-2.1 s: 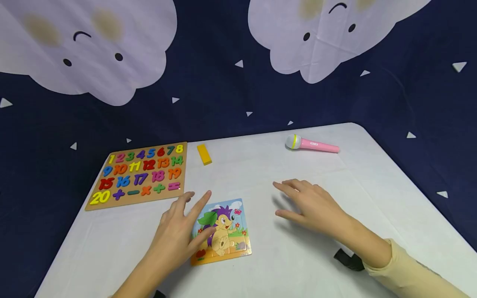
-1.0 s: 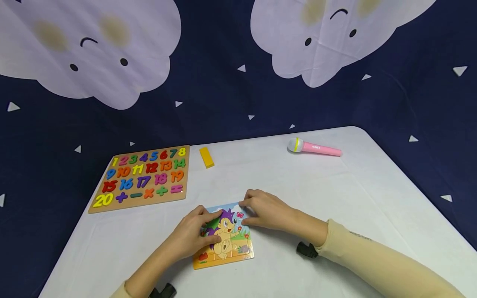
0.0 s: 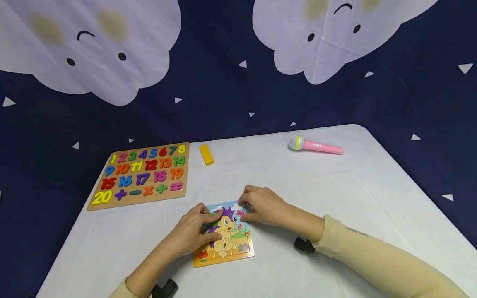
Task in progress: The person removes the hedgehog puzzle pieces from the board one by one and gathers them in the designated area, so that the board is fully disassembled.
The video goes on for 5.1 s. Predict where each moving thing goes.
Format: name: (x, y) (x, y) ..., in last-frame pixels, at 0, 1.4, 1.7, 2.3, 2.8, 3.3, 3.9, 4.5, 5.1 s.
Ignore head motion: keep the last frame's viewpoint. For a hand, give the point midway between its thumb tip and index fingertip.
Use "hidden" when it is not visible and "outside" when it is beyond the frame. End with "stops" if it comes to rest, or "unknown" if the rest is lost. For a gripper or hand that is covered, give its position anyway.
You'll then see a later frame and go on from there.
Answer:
puzzle piece with pink butterfly: (237, 213) (237, 212) (236, 211) (236, 211) (236, 211) (237, 210) (262, 197) (294, 186) (319, 182)
right hand: (240, 214) (238, 212) (238, 213) (239, 211) (235, 211) (238, 211) (265, 197) (298, 186) (323, 184)

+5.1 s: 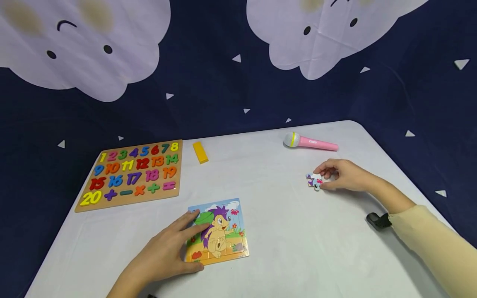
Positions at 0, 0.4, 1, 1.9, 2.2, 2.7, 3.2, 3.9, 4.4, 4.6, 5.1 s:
left hand: (209, 247) (209, 247) (208, 247) (207, 247) (207, 247) (207, 246) (208, 246) (209, 245) (206, 230) stops
right hand: (319, 181) (321, 180) (320, 180) (326, 180) (326, 180) (320, 176) (275, 198) (235, 221) (226, 220) (223, 218) (221, 216)

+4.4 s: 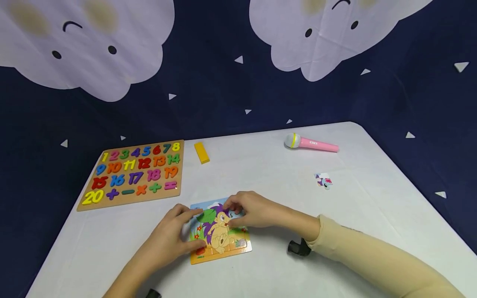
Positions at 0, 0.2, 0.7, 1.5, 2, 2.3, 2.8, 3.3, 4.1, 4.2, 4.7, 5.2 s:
puzzle piece with purple hedgehog hair: (218, 211) (218, 211) (216, 211) (217, 210) (217, 210) (216, 210) (217, 210) (218, 209) (245, 193) (251, 190) (276, 183) (288, 181)
right hand: (227, 219) (225, 218) (222, 216) (221, 214) (221, 213) (221, 213) (221, 213) (222, 212) (250, 196) (255, 192) (280, 185) (293, 183)

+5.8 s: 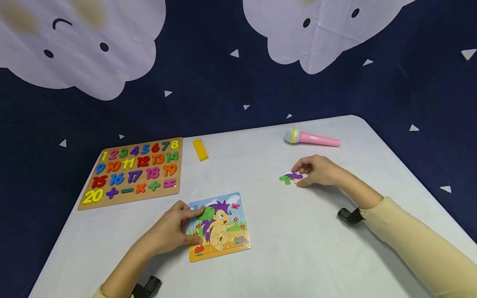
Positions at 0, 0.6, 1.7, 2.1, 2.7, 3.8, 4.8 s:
left hand: (204, 224) (205, 225) (205, 225) (204, 225) (198, 235) (198, 240) unknown
right hand: (296, 179) (296, 180) (296, 180) (293, 177) (253, 187) (204, 212) (204, 207)

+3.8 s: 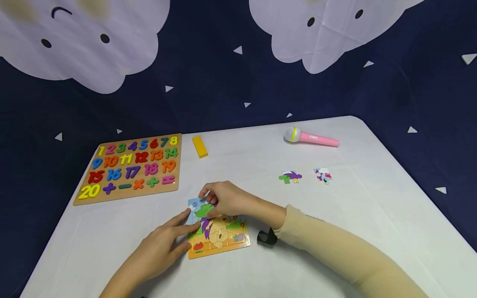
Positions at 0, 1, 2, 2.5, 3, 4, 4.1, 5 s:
puzzle piece with blue sky and green treetop: (198, 209) (198, 208) (199, 208) (199, 208) (200, 208) (227, 193) (232, 189) (260, 179)
right hand: (204, 210) (204, 205) (204, 210) (203, 211) (203, 210) (230, 193) (235, 190) (264, 178)

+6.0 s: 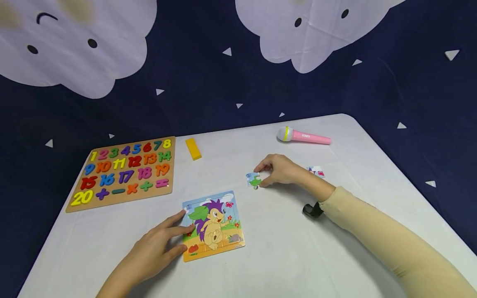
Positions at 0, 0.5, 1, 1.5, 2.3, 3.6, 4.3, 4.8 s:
left hand: (193, 241) (193, 241) (193, 241) (204, 236) (211, 237) stops
right hand: (258, 179) (258, 180) (256, 178) (237, 199) (227, 219) (225, 222) (232, 218) (234, 217)

